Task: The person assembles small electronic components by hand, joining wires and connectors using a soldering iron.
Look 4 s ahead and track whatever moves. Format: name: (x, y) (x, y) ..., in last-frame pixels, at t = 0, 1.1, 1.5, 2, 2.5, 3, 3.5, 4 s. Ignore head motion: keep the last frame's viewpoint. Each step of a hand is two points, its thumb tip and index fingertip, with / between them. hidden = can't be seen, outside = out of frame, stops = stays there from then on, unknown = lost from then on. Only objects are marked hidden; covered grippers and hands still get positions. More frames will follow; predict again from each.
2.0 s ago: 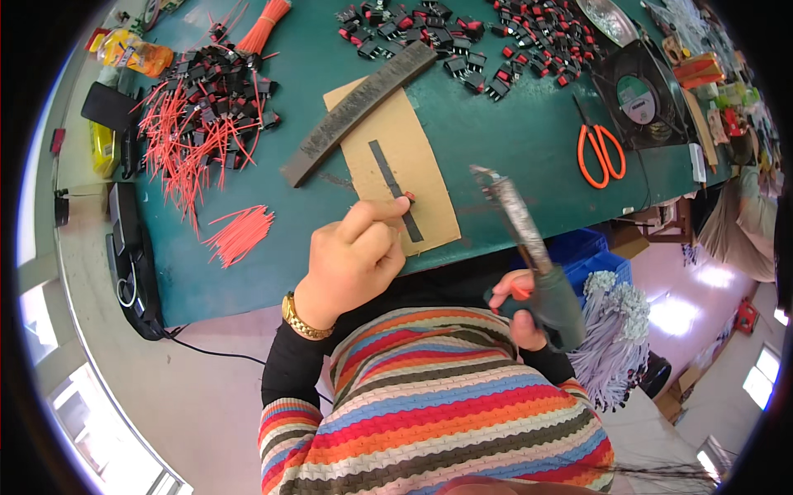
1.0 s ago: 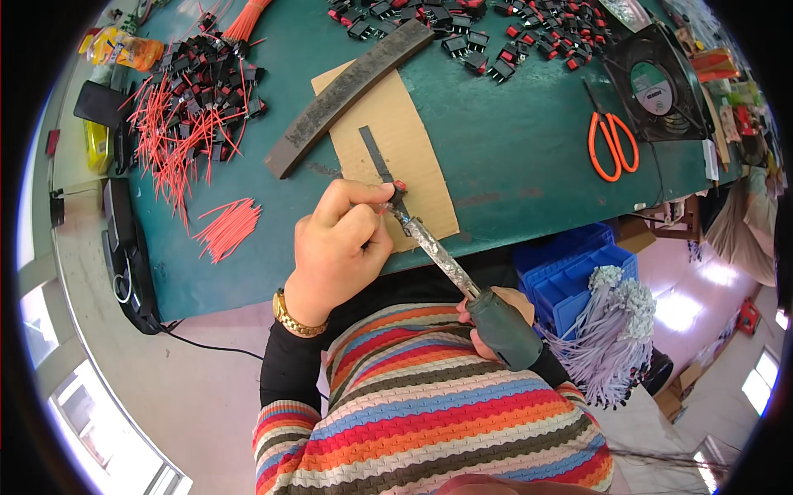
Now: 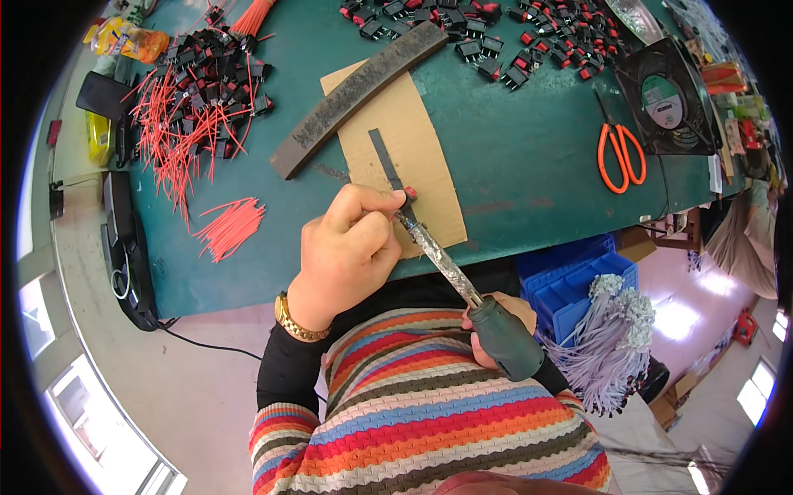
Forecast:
green soldering gun: (484, 309) (648, 211) (651, 181) (656, 198) (652, 201) (649, 205) (649, 202) (622, 245)
black and red rocker switch: hidden (351, 6) (351, 6) (357, 17) (409, 203) stops
left hand: (385, 224)/(378, 237) (333, 207)/(326, 226) (204, 63)/(207, 50) (364, 38)/(345, 22) (406, 209)/(417, 188) (309, 198)/(288, 167) (239, 212)/(235, 210) (353, 226)/(348, 212)
right hand: (470, 312)/(470, 315) (626, 257)/(599, 217) (639, 217)/(617, 180) (636, 238)/(615, 196) (634, 242)/(613, 196) (636, 247)/(614, 199) (634, 249)/(612, 200) (596, 289)/(579, 238)

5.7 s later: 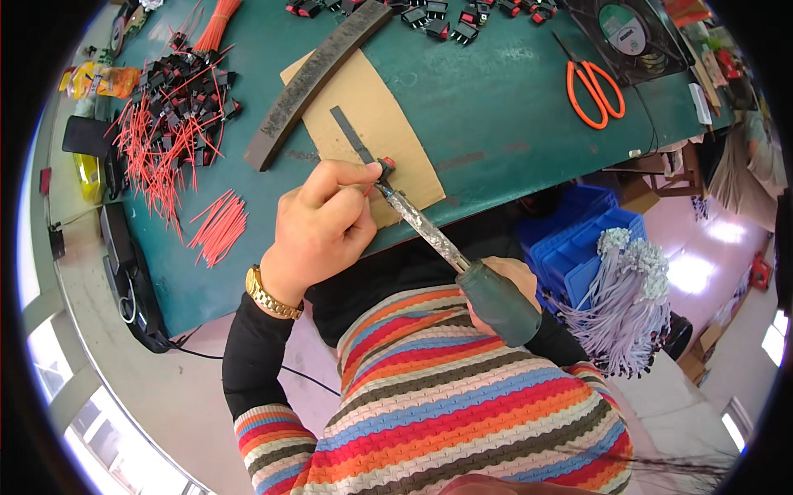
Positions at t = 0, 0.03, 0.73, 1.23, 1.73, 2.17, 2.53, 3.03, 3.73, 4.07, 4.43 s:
green soldering gun: (475, 276) (475, 276) (471, 284) (494, 289) (609, 207) (635, 95) (633, 101) (630, 107) (611, 103) stops
black and red rocker switch: (384, 167) (384, 167) (384, 167) (384, 167) (384, 167) (384, 167) (292, 128) hidden hidden hidden hidden
black and red rocker switch: hidden hidden hidden hidden hidden hidden (305, 3) outside (314, 122) (333, 135) (352, 147)
left hand: (359, 199)/(352, 210) (359, 199)/(352, 210) (362, 204)/(353, 215) (363, 201)/(354, 212) (362, 201)/(354, 209) (363, 200)/(350, 215) (258, 137)/(255, 138) (316, 6)/outside (328, 130)/(322, 113) (386, 179)/(387, 161) (395, 181)/(394, 179)
right hand: (467, 290)/(465, 282) (468, 288)/(465, 281) (468, 294)/(475, 280) (479, 289)/(487, 275) (577, 260)/(560, 207) (638, 135)/(598, 96) (643, 144)/(596, 107) (640, 159)/(594, 116) (618, 161)/(578, 120) stops

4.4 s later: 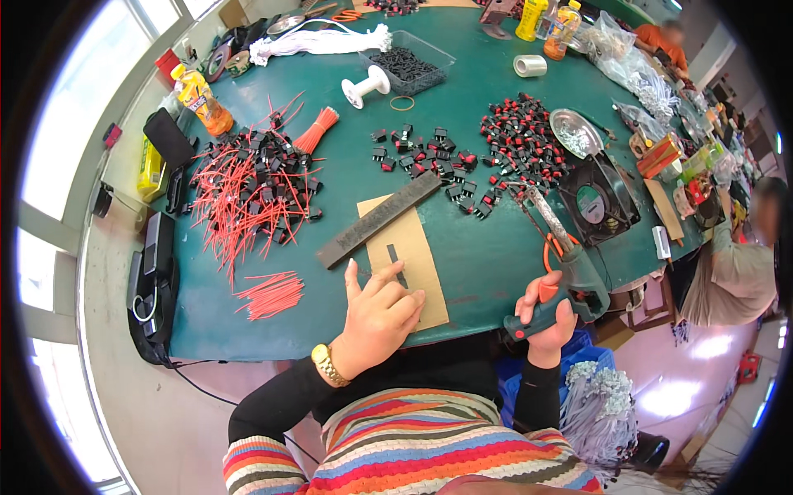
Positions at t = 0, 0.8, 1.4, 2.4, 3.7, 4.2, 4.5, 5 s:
green soldering gun: (572, 262) (569, 264) (572, 271) (537, 344) (466, 383) (463, 386) (477, 393) (564, 312)
black and red rocker switch: (398, 274) (414, 296) stops
left hand: (416, 304)/(417, 303) (281, 291)/(278, 290) (282, 293)/(280, 290) (394, 315)/(396, 317) stops
right hand: (569, 303)/(546, 276) (565, 306)/(545, 278) (566, 311)/(544, 281) (514, 379)/(510, 350) (452, 394)/(451, 388) (448, 402)/(451, 388) (458, 403)/(456, 395) (547, 351)/(532, 317)

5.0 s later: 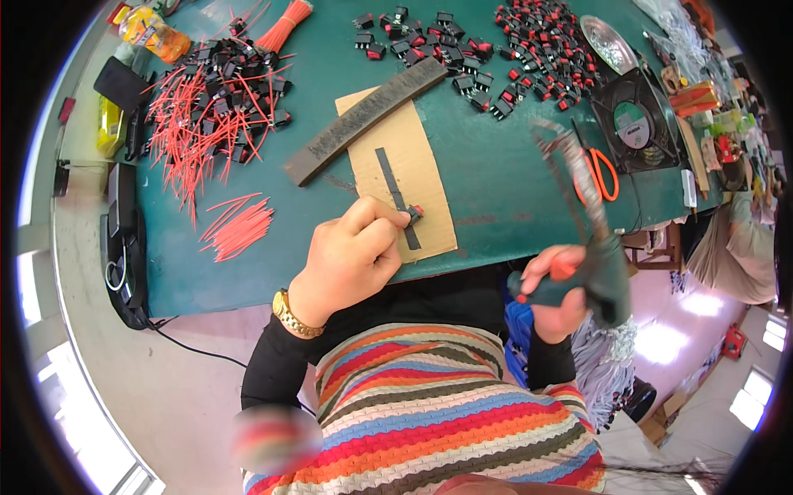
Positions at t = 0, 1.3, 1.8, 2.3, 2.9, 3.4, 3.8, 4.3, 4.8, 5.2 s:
green soldering gun: (601, 254) (610, 164) (612, 166) (616, 164) (621, 171) (619, 175) (601, 180) (576, 269) (493, 321) (474, 322)
black and red rocker switch: hidden (396, 38) (349, 92) (405, 203) (411, 215) stops
short red wire: hidden hidden hidden hidden hidden (256, 196) (306, 189) hidden hidden hidden
left hand: (386, 235)/(385, 241) (395, 51)/(383, 43) (367, 95)/(352, 84) (406, 206)/(400, 201) (372, 215)/(368, 209) (247, 203)/(243, 197) (290, 197)/(286, 189) (382, 240)/(380, 246) stops
right hand: (579, 301)/(561, 252) (610, 198)/(579, 174) (614, 205)/(584, 178) (615, 200)/(584, 172) (622, 208)/(592, 175) (618, 211)/(592, 178) (593, 221)/(569, 184) (551, 313)/(534, 272) (474, 337)/(470, 330) (456, 336)/(455, 324)

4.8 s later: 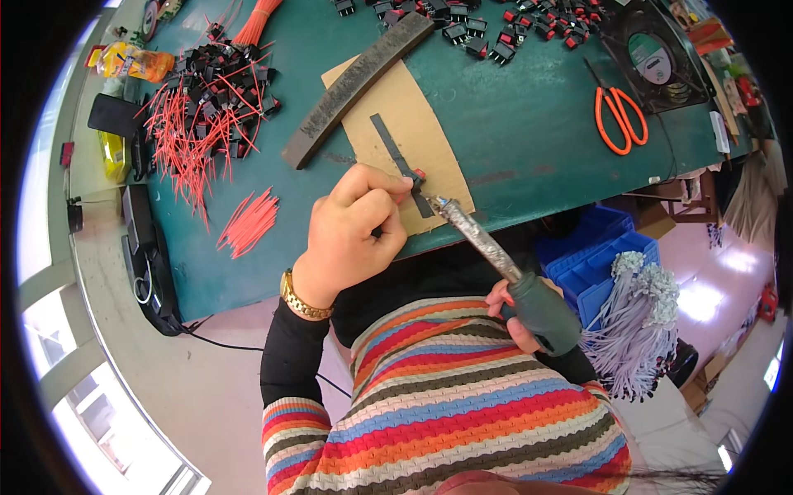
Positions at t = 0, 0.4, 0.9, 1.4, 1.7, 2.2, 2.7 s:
green soldering gun: (524, 287) (506, 289) (504, 286) (501, 296) (493, 298) (602, 251) (648, 121)
right hand: (505, 307)/(500, 299) (486, 305)/(486, 293) (493, 307)/(487, 290) (488, 317)/(489, 302) (486, 317)/(486, 302) (572, 296)/(563, 251) (653, 169)/(612, 130)

